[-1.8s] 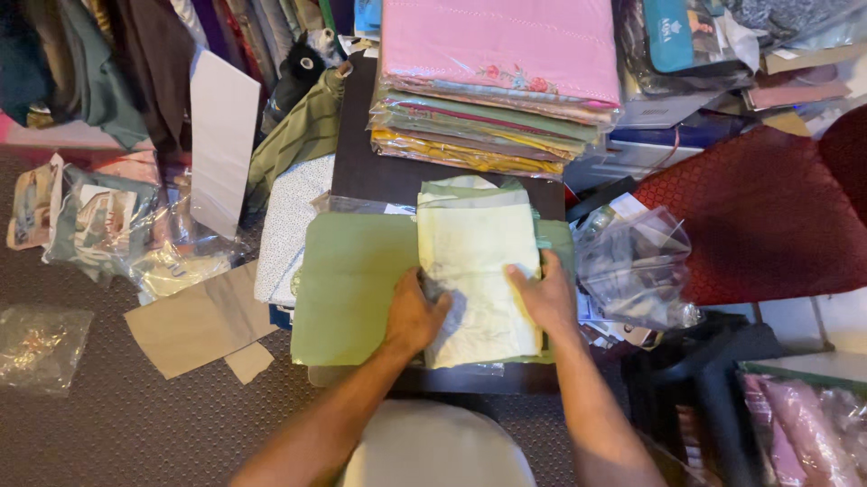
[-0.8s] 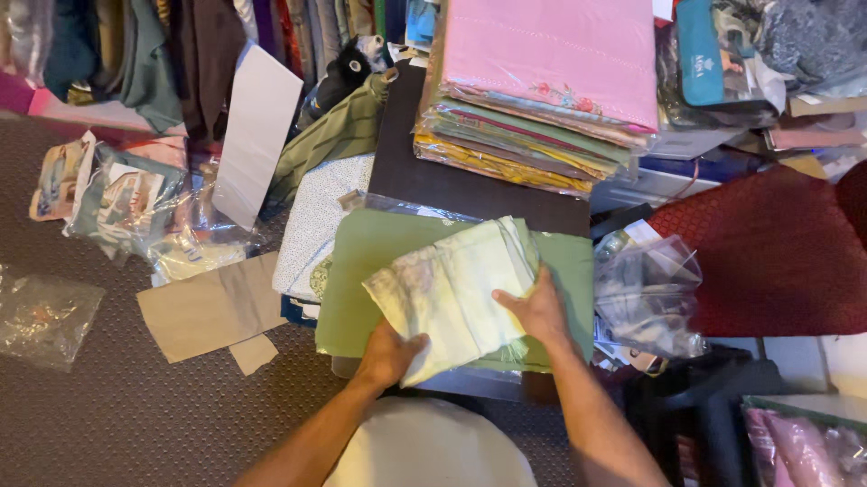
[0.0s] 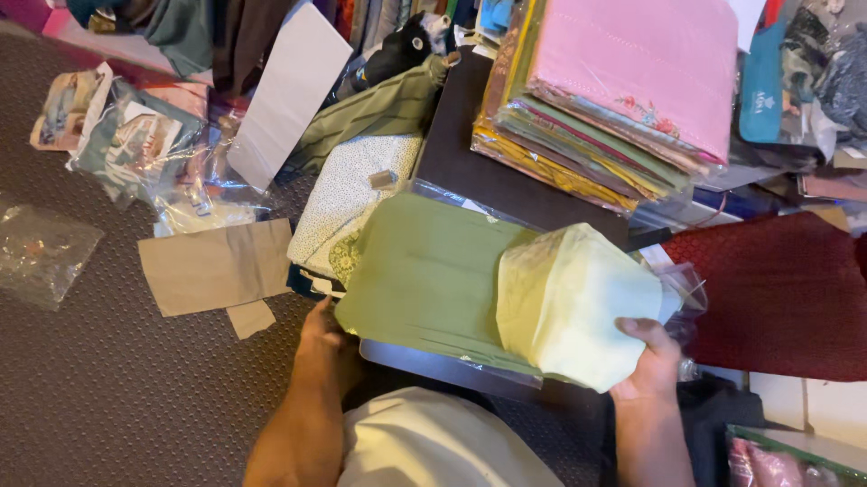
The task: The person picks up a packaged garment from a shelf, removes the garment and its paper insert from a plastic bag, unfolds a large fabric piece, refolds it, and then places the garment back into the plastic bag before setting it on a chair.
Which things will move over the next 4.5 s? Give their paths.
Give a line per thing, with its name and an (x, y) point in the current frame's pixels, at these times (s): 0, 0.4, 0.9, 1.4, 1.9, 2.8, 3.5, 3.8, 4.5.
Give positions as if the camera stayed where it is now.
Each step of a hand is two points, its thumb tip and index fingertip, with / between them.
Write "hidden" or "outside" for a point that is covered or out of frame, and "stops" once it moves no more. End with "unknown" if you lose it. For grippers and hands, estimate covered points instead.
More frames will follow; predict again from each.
pale yellow folded fabric: (580, 306) (471, 272) (449, 280) (493, 351) hidden hidden hidden hidden hidden
green embroidered garment: (461, 287) (384, 285) (342, 275) (466, 271) (513, 297) (579, 298) (484, 287) (508, 285) (524, 300)
clear plastic bag with white label: (461, 203) (461, 203) (461, 203) (461, 203) (461, 203) (461, 203) (461, 203) (424, 226) (422, 327)
left hand: (333, 294)/(350, 297) (281, 281)/(289, 266) (218, 234)/(231, 218) (466, 333)/(458, 317) (482, 370)/(495, 320) (546, 365)/(552, 314) (423, 247)/(395, 227) (445, 295)/(416, 316) (441, 250)/(431, 252)
right hand: (625, 324)/(612, 274) (549, 298)/(532, 270) (494, 314)/(504, 302) (519, 311)/(530, 309) (555, 346)/(561, 332) (611, 374)/(628, 363) (437, 359)/(453, 300) (539, 352)/(562, 310) (516, 357)/(517, 355)

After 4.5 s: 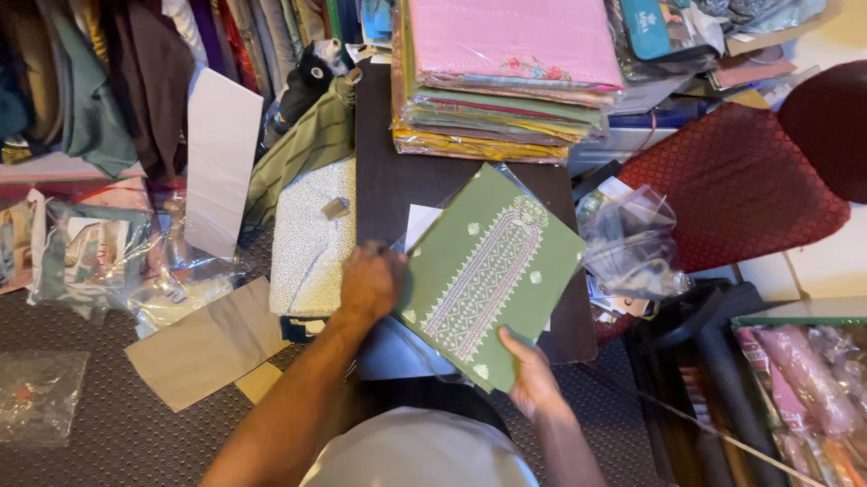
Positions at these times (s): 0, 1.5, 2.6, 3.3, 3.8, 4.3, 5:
green embroidered garment: (488, 275) (512, 272) stops
clear plastic bag with white label: (413, 331) (385, 278) outside stops
plain clear plastic bag: hidden hidden hidden (679, 217) (652, 221) (672, 220) (802, 174)
left hand: (402, 255)/(396, 260) (428, 340)/(412, 310) (320, 271)/(310, 251) (638, 238)/(639, 217) (639, 229)/(626, 207) (641, 237)/(629, 225) (786, 142)/(746, 174)
right hand: (499, 328)/(506, 326) (411, 276)/(410, 247) (470, 274)/(488, 240) (632, 267)/(641, 262) (587, 241)/(591, 236) (649, 220)/(652, 224) (821, 179)/(833, 181)

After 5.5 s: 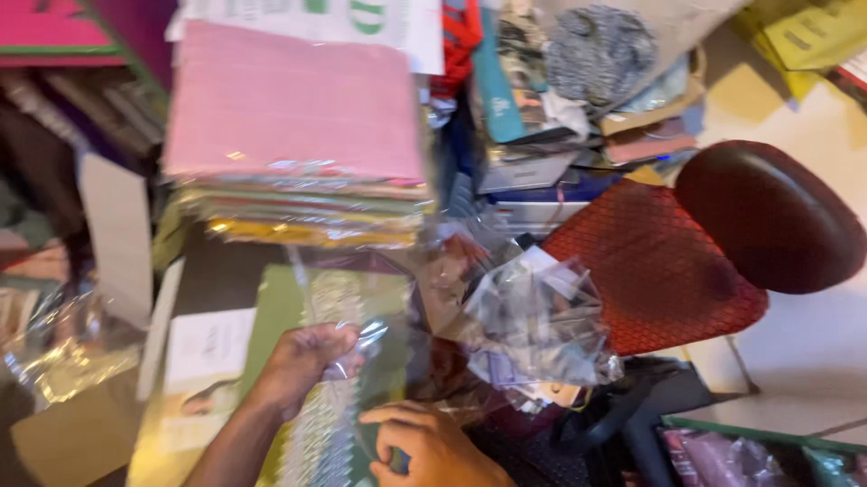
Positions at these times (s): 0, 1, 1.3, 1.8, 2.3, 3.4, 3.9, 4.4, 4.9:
green embroidered garment: (325, 372) (325, 372) (325, 372) (325, 372) (325, 372) (325, 372) (316, 372) (387, 350) (417, 364)
plain clear plastic bag: (379, 331) outside outside (164, 402) (151, 426) (108, 449) (103, 399) (181, 392) (198, 391)
left hand: (353, 339)/(357, 336) outside outside (150, 482)/(158, 479) (177, 462)/(185, 455) (11, 454)/(4, 434) (124, 422)/(117, 424) (209, 440)/(215, 408) (247, 423)/(219, 395)
right hand: (377, 463)/(395, 457) (93, 472)/(44, 483) outside (277, 402)/(265, 410) (264, 444)/(249, 458) outside/(247, 485) (312, 474)/(345, 436) (420, 401)/(432, 413) (442, 422)/(440, 418)

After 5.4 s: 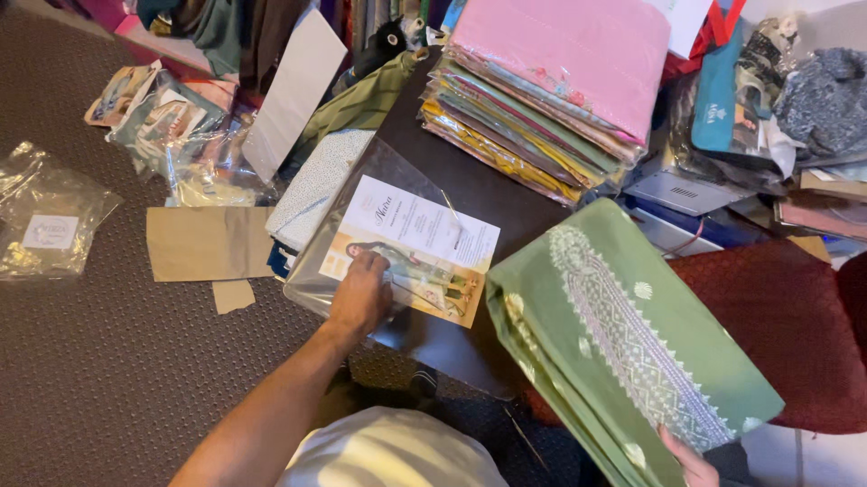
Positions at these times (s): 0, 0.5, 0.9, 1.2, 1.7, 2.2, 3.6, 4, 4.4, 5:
green embroidered garment: (630, 352) (490, 380) (490, 358) (495, 327) (488, 314) (505, 312) (529, 317) (509, 306) (479, 306) (467, 297)
plain clear plastic bag: (373, 237) (368, 236) (360, 236) (363, 235) (343, 220) (376, 232) (381, 238) (385, 237) (395, 236) (385, 232)
left hand: (381, 288)/(386, 266) (384, 272)/(392, 268) (375, 291)/(389, 280) (351, 298)/(361, 267) (350, 296)/(347, 275) (380, 259)/(386, 252) (387, 318)/(390, 293) (400, 330)/(396, 308) (377, 323)/(364, 301) (376, 310)/(349, 297)
right hand: outside/(661, 427) (582, 444)/(566, 431) (574, 482)/(558, 395) (554, 375)/(550, 367) (530, 368)/(577, 371) (526, 375)/(515, 378) (575, 357)/(587, 355) (546, 361)/(542, 360) (555, 396)/(566, 405) (487, 208)/(484, 203)

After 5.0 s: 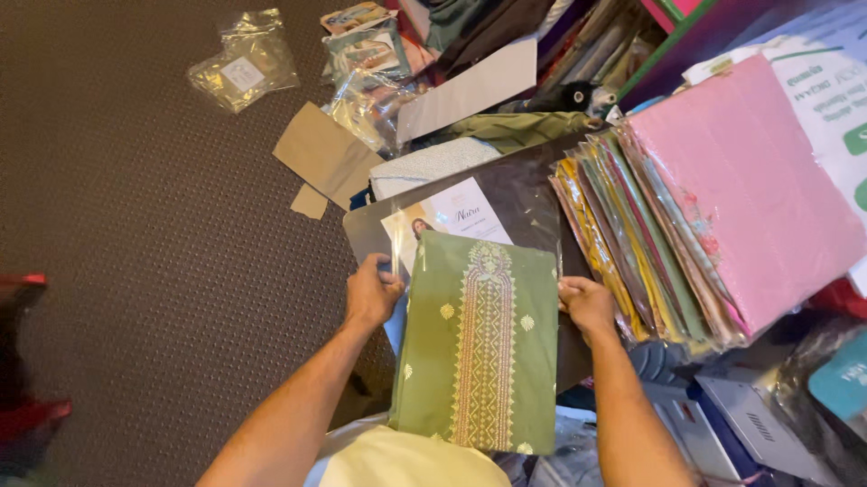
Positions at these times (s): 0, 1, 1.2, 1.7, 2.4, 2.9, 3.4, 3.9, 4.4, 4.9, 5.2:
green embroidered garment: (480, 341) (463, 347) (459, 347) (457, 343) (443, 324) (475, 260) (460, 268) (473, 265) (471, 267) (459, 285) (462, 292)
plain clear plastic bag: (458, 237) (466, 277) (465, 284) (458, 293) (462, 297) (467, 285) (448, 292) (462, 289) (461, 289) (456, 293) (460, 296)
left hand: (401, 287)/(390, 261) (345, 363)/(352, 366) (371, 363)/(371, 355) (355, 382)/(374, 360) (375, 376)/(383, 356) (389, 369)/(391, 359) (347, 352)/(350, 309) (352, 357)/(356, 353) (344, 350)/(345, 350) (334, 353)/(332, 350) (370, 322)/(361, 321)
right hand: (556, 286)/(557, 280) (521, 440)/(515, 435) (515, 422)/(530, 399) (427, 440)/(427, 391) (369, 403)/(360, 392) (442, 335)/(430, 302) (463, 409)/(490, 379) (479, 438)/(491, 401) (478, 421)/(480, 396) (475, 432)/(483, 429) (517, 397)/(515, 395)

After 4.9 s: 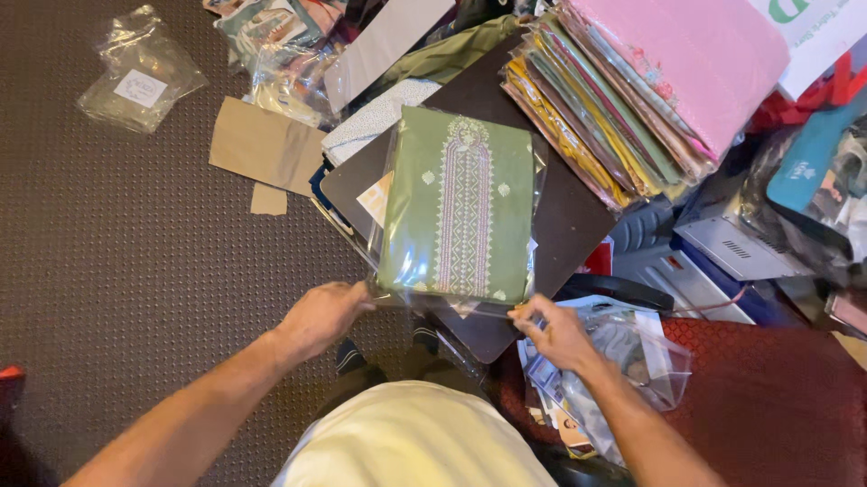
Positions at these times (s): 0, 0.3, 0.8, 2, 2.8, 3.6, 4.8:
green embroidered garment: (457, 204) (460, 212) (464, 213) (476, 180) (216, 241) outside outside
plain clear plastic bag: (457, 212) (460, 216) (462, 217) (476, 183) (211, 245) outside outside
left hand: (364, 306)/(361, 304) (388, 264)/(379, 267) (450, 332)/(464, 287) (451, 210)/(451, 206) (108, 283)/(112, 258) outside outside
right hand: (514, 328)/(520, 323) (538, 291)/(535, 291) (527, 293)/(528, 291) (518, 253)/(508, 235) (328, 183)/(328, 192) outside outside

